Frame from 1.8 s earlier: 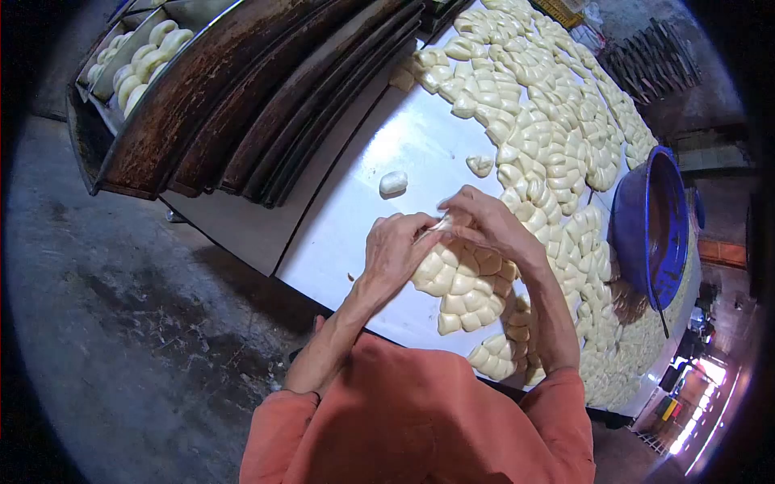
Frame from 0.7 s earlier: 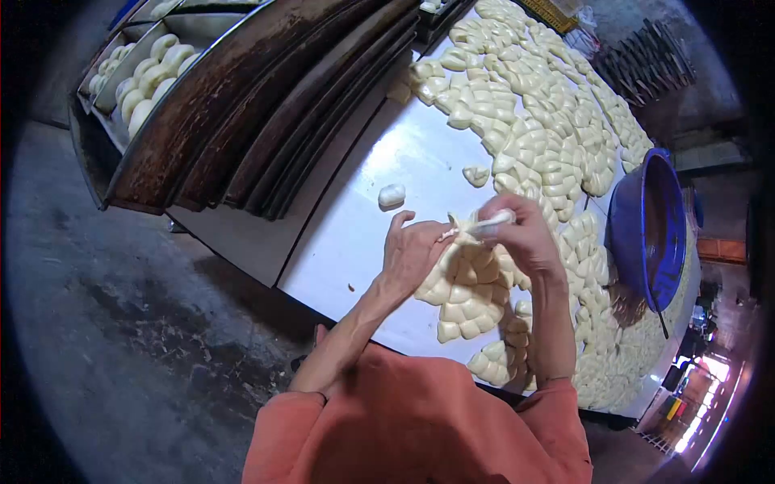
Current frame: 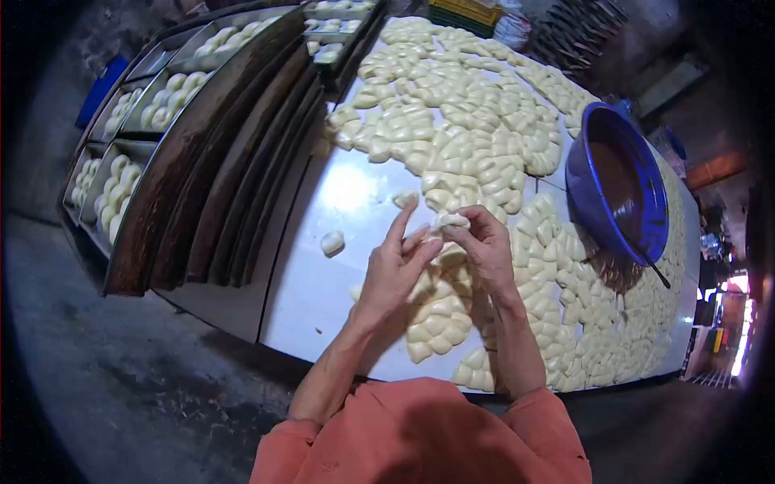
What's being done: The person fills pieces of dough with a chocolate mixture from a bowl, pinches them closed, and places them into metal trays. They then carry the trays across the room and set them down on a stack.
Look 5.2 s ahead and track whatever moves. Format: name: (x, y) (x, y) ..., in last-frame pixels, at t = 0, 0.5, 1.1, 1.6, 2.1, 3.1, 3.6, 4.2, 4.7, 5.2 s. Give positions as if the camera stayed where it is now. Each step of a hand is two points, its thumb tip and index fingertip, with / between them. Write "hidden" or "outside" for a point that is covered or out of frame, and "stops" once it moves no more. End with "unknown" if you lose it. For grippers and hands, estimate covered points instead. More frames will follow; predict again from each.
pale dough piece: (449, 224) (518, 226) (495, 222) (475, 219) (385, 208) (326, 224) (332, 243) stops
pale dough piece: hidden hidden hidden hidden hidden hidden hidden (384, 280) (408, 244) (401, 253)
left hand: (436, 242)/(411, 205) (525, 267)/(515, 224) (483, 271)/(481, 258) (456, 208)/(474, 213) (377, 218)/(372, 204) (306, 215)/(323, 211) (304, 264)/(300, 258) (377, 296)/(370, 286) (371, 299)/(363, 280) (405, 270)/(401, 243)
right hand: (448, 230)/(451, 214) (561, 202)/(548, 191) (597, 183)/(595, 186) (490, 190)/(480, 186) (380, 226)/(378, 214) (326, 233)/(322, 215) (360, 234)/(355, 221) (394, 291)/(382, 267) (408, 242)/(407, 223) (420, 265)/(407, 250)

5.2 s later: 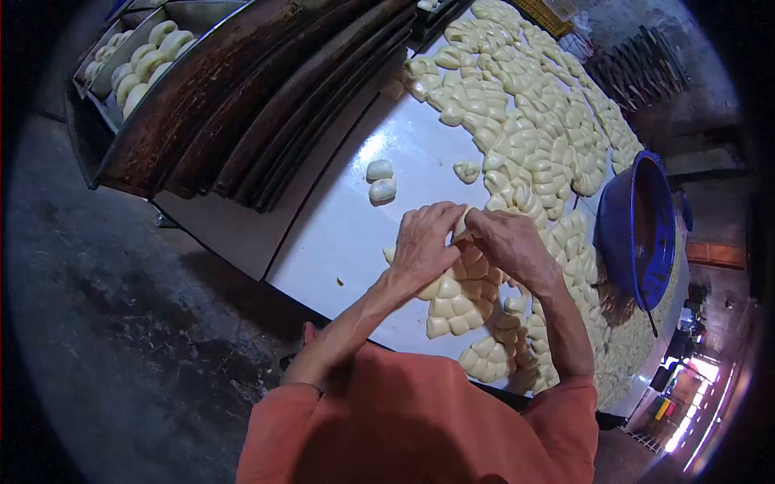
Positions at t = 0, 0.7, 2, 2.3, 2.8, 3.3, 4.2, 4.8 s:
pale dough piece: (461, 224) (494, 226) (643, 239) (599, 226) (457, 176) (439, 181) (391, 143) (387, 164)
left hand: (457, 242)/(462, 214) (484, 244)/(476, 206) (546, 258)/(541, 244) (569, 224)/(570, 226) (455, 186)/(450, 173) (441, 184)/(442, 175) (371, 204)/(347, 174) (389, 196)/(378, 167)
right hand: (479, 242)/(473, 223) (501, 235)/(487, 213) (646, 231)/(644, 232) (616, 210)/(611, 206) (457, 195)/(465, 175) (444, 208)/(446, 179) (401, 144)/(398, 134) (381, 162)/(381, 158)

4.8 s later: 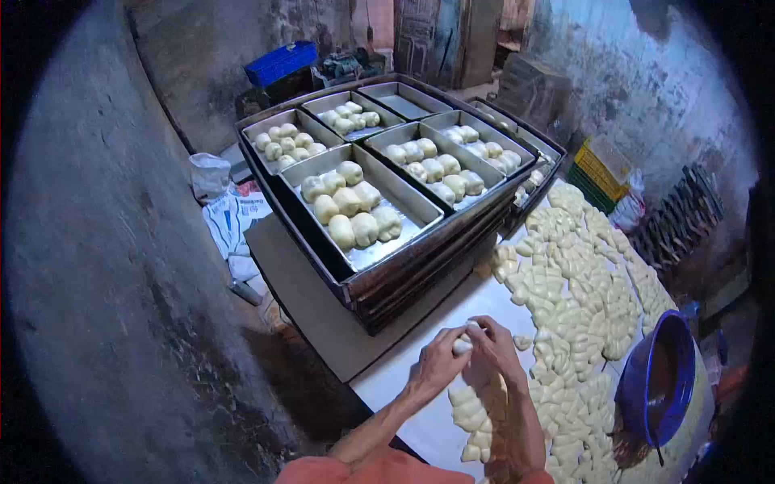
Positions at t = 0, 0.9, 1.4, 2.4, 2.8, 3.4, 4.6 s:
pale dough piece: hidden hidden hidden (479, 400) (485, 404) (507, 398) hidden
left hand: (468, 350)/(465, 328) (356, 143)/(355, 133) (339, 110)/(340, 87) (479, 407)/(475, 401) (474, 410)/(472, 402) (502, 400)/(499, 392) (556, 404)/(557, 395)
right hand: (473, 327)/(471, 323) (384, 121)/(387, 124) (405, 114)/(402, 106) (488, 404)/(488, 386) (483, 414)/(481, 405) (509, 398)/(507, 389) (630, 394)/(629, 395)

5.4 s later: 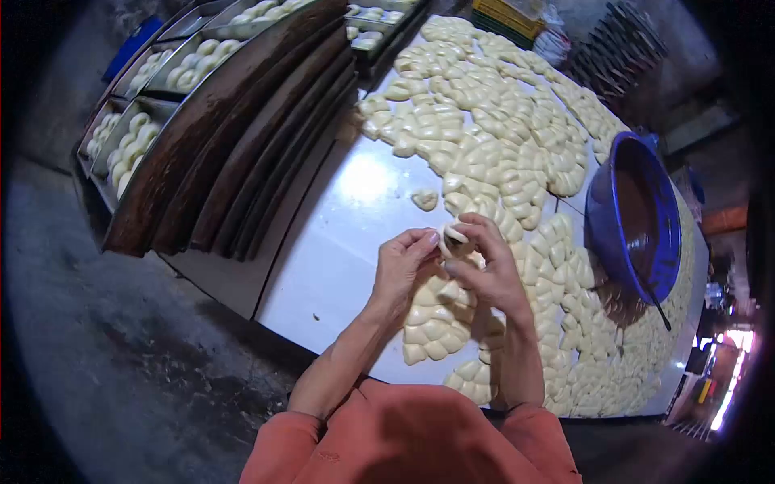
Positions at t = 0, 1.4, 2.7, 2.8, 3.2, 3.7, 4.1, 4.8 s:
pale dough piece: (455, 238) (379, 262) (355, 240) stops
pale dough piece: hidden hidden (397, 287) (404, 281) (412, 287) (428, 294) (457, 283) (643, 226)
left hand: (434, 237)/(438, 233) (364, 256)/(369, 249) (395, 301)/(391, 283) (402, 305)/(398, 278) (400, 301)/(399, 294) (400, 311)/(390, 276) (442, 290)/(441, 264) (536, 284)/(537, 247)
right hand: (451, 263)/(458, 226) (368, 251)/(375, 246) (420, 296)/(410, 278) (417, 296)/(412, 277) (406, 295)/(405, 287) (438, 305)/(428, 282) (455, 281)/(456, 264) (653, 230)/(649, 218)

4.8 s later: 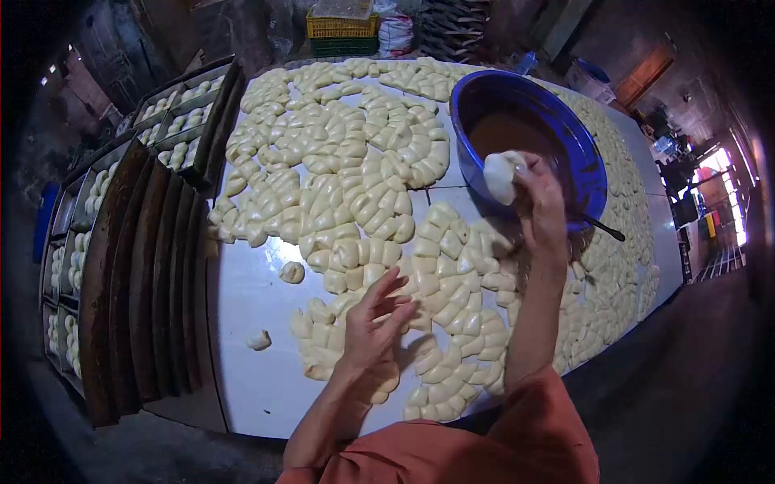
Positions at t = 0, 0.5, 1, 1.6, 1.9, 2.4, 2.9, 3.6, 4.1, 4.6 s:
pale dough piece: (503, 175) (518, 175) (335, 283) (276, 326) (267, 326) (260, 348) (258, 338) stops
pale dough piece: hidden hidden hidden hidden hidden hidden hidden (310, 351) (316, 369) (310, 351)
left hand: (410, 307)/(395, 269) (389, 309)/(390, 293) (307, 298)/(319, 286) (248, 315)/(259, 310) (253, 340)/(254, 325) (240, 344)/(249, 334) (250, 352)/(247, 338) (323, 381)/(306, 358) (314, 379)/(311, 373) (325, 382)/(285, 347)
right hand: (521, 169)/(512, 158) (516, 156)/(511, 160) (335, 281)/(326, 265) (272, 341)/(261, 319) (262, 345)/(253, 330) (247, 364)/(240, 346) (240, 334)/(242, 326) (308, 356)/(298, 336) (329, 370)/(321, 357) (322, 362)/(308, 338)

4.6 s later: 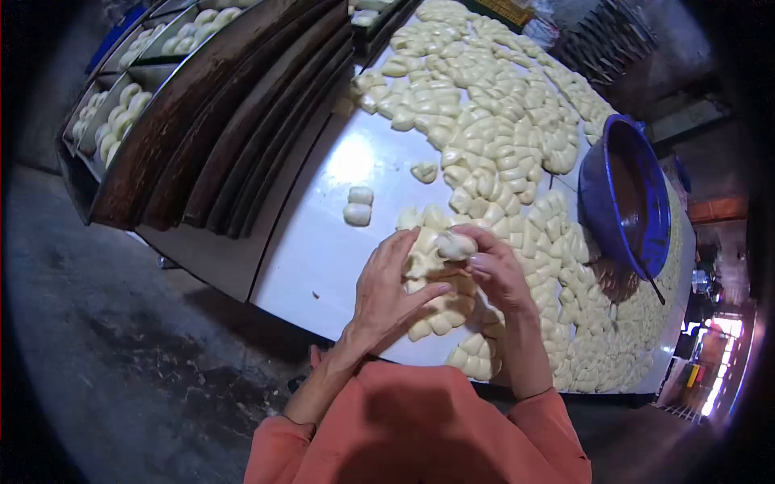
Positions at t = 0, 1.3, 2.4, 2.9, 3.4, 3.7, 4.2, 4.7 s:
pale dough piece: (361, 196) (361, 196) (361, 196) (361, 196) (361, 196) (361, 196) (326, 201) (315, 205)
pale dough piece: (357, 214) (357, 214) (357, 214) (357, 214) (357, 214) (357, 214) (325, 216) (312, 225)
pale dough piece: (455, 246) (609, 215) (432, 186) (412, 202) (381, 237) (370, 173) (327, 188) (322, 192)
left hand: (441, 284)/(418, 231) (529, 245)/(526, 228) (431, 197)/(428, 185) (411, 200)/(414, 193) (377, 226)/(385, 226) (347, 216)/(328, 200) (336, 212)/(316, 192) (305, 208)/(286, 186)
right hand: (471, 260)/(453, 233) (604, 213)/(603, 213) (434, 206)/(438, 188) (416, 221)/(420, 193) (387, 234)/(389, 220) (381, 178)/(381, 169) (337, 188)/(333, 188) (340, 107)/(343, 103)

